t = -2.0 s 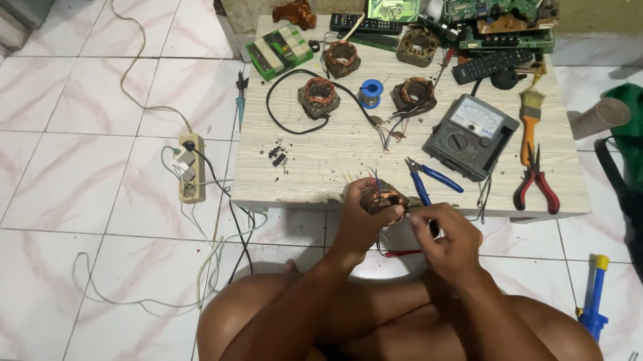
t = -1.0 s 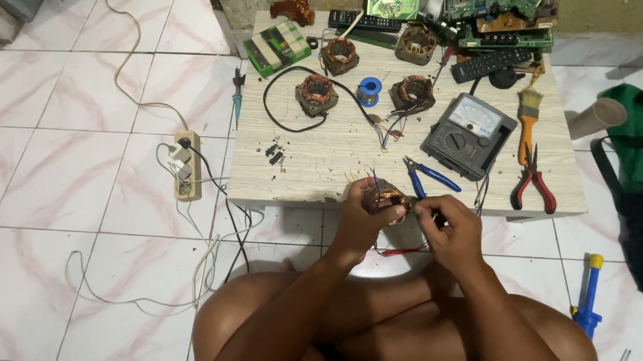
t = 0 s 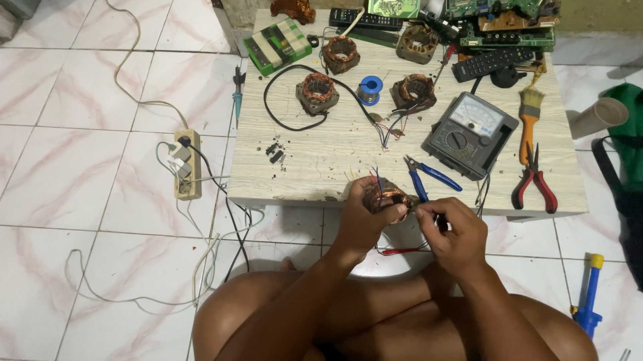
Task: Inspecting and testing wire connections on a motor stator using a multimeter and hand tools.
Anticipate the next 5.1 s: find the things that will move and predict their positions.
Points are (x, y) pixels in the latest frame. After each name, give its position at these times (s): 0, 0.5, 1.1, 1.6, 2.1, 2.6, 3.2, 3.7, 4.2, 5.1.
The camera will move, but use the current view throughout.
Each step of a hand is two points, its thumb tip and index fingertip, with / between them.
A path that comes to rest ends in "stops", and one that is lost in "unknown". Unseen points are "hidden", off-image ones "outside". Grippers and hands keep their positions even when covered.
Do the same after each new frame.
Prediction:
copper-wound stator with thin colored leads: (386, 201) (384, 200) (386, 201) (386, 201) (390, 204) (391, 203) (388, 202) (390, 207) (399, 216) (394, 200)
left hand: (403, 208)/(377, 182) (399, 206)/(375, 182) (404, 207)/(377, 183) (404, 207)/(376, 183) (408, 212)/(389, 186) (405, 203)/(393, 191) (404, 202)/(387, 185) (409, 222)/(385, 188) (409, 235)/(393, 191) (393, 206)/(384, 181)
right hand: (421, 206)/(421, 209) (409, 215)/(408, 217) (414, 210)/(414, 215) (416, 210)/(417, 211) (415, 213)/(418, 210) (424, 211)/(425, 202) (413, 212)/(414, 206) (417, 218)/(415, 220) (418, 231)/(420, 227) (398, 229)/(412, 181)

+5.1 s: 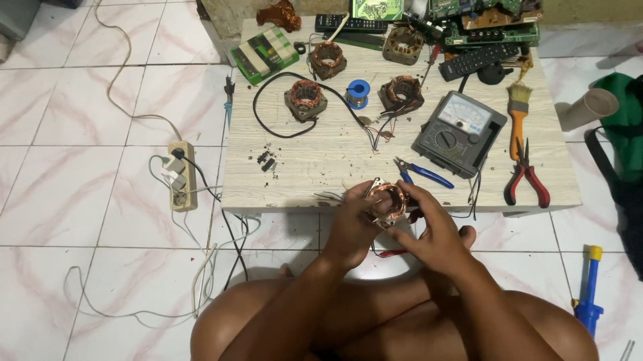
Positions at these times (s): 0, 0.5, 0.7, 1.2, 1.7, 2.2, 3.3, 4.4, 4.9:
copper-wound stator with thin colored leads: (387, 203) (415, 189) (419, 185) (391, 200) (349, 171) (353, 167) (357, 155) (381, 172) (381, 172)
copper-wound stator with long black cable: (305, 100) (305, 100) (305, 100) (305, 100) (305, 100) (305, 100) (305, 100) (300, 59) (375, 169)
left hand: (386, 209)/(376, 183) (372, 188)/(370, 177) (334, 171)/(313, 162) (390, 202)/(382, 180) (343, 173)/(330, 167) (353, 175)/(334, 164) (351, 167)/(331, 149) (304, 71)/(253, 41) (385, 204)/(318, 159)
right hand: (392, 231)/(403, 183) (402, 211)/(428, 176) (409, 204)/(438, 172) (396, 222)/(408, 184) (419, 204)/(423, 183) (419, 195)/(425, 184) (417, 193)/(422, 179) (410, 190)/(419, 174) (403, 283)/(375, 209)

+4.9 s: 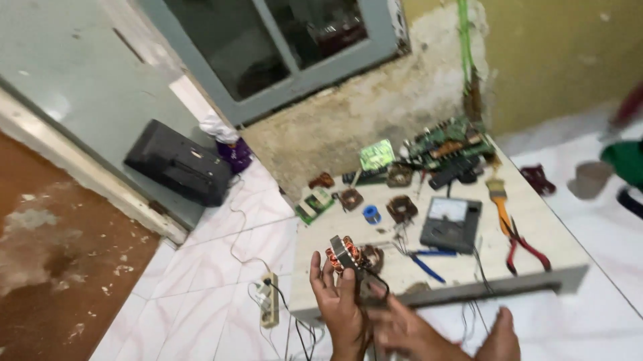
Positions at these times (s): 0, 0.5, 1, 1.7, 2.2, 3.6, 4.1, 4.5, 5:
copper-wound stator with thin colored leads: (372, 259) (372, 259) (372, 259) (365, 244) (346, 236) stops
copper-wound stator with long black cable: (345, 255) (337, 324) (400, 306) (438, 267) (410, 282) (356, 272) (370, 279) (361, 277) (362, 274)
left hand: (347, 271)/(316, 255) (331, 337)/(319, 315) (407, 324)/(385, 282) (373, 256)/(357, 226) (394, 272)/(392, 251) (342, 265)/(355, 260) (369, 273)/(367, 273) (357, 272)/(349, 267) (378, 270)/(386, 269)
right hand: (378, 328)/(373, 288) (456, 262)/(445, 258) (408, 330)/(398, 287) (431, 284)/(443, 255) (406, 302)/(410, 260) (471, 257)/(452, 251) (453, 266)/(441, 261) (450, 264)/(442, 261) (427, 319)/(432, 321)

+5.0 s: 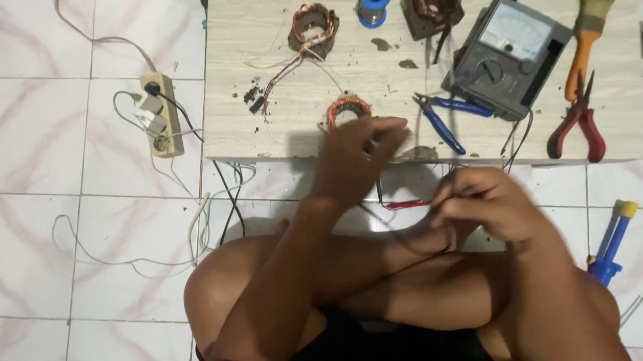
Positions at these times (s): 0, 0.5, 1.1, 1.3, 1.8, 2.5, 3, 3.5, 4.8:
blue-handled wire cutters: (444, 114) (444, 114) (448, 112) (449, 115) (500, 113) (466, 131) (463, 131) (468, 129) (466, 136)
dark stator with short sleeved leads: (433, 12) (445, 15) (450, 20) (450, 35) stops
left hand: (403, 131)/(405, 125) (407, 166)/(407, 136) (383, 153)/(392, 133) (381, 159)/(397, 144) (381, 160)/(397, 138) (384, 146)/(396, 141) (381, 144)/(392, 140) (380, 144)/(389, 138) (398, 148)/(406, 140)
right hand: (443, 208)/(445, 209) (394, 212)/(404, 215) (457, 138)/(466, 128) (440, 140)/(448, 123) (525, 128)/(514, 122) (484, 139)/(454, 139) (469, 125)/(464, 156) (473, 118)/(485, 160) (464, 129)/(470, 162)

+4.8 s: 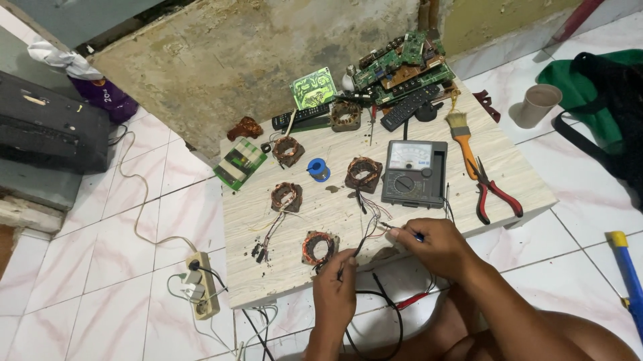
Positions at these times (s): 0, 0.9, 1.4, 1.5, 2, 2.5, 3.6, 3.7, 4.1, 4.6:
blue-handled wire cutters: (405, 233) (408, 235) (408, 231) (408, 230) (443, 201) (399, 233) (397, 225) stops
right hand: (392, 232)/(412, 252) (401, 233)/(432, 251) (397, 224)/(420, 253) (399, 224)/(424, 251) (439, 192)/(452, 226) (385, 231)/(400, 251) (383, 223)/(410, 238) (382, 221)/(410, 241) (380, 224)/(409, 243) (380, 224)/(414, 241)

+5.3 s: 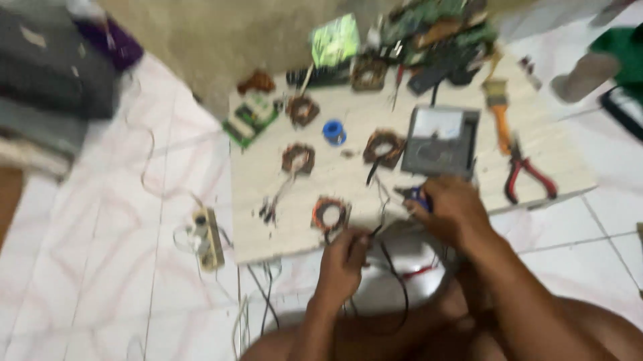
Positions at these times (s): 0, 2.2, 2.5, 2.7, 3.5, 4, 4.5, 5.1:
copper-wound stator with long black cable: (331, 215) (322, 215) (319, 210) (318, 219) (322, 219) (317, 239) (318, 226) (322, 180)
left hand: (362, 241)/(370, 237) (300, 314)/(289, 318) unknown
right hand: (407, 204)/(428, 203) (478, 244)/(466, 252) (468, 237)/(461, 240) (485, 246)/(475, 249) (514, 254)/(500, 266) (513, 279)/(491, 289) (437, 245)/(425, 261) (401, 196)/(394, 211)

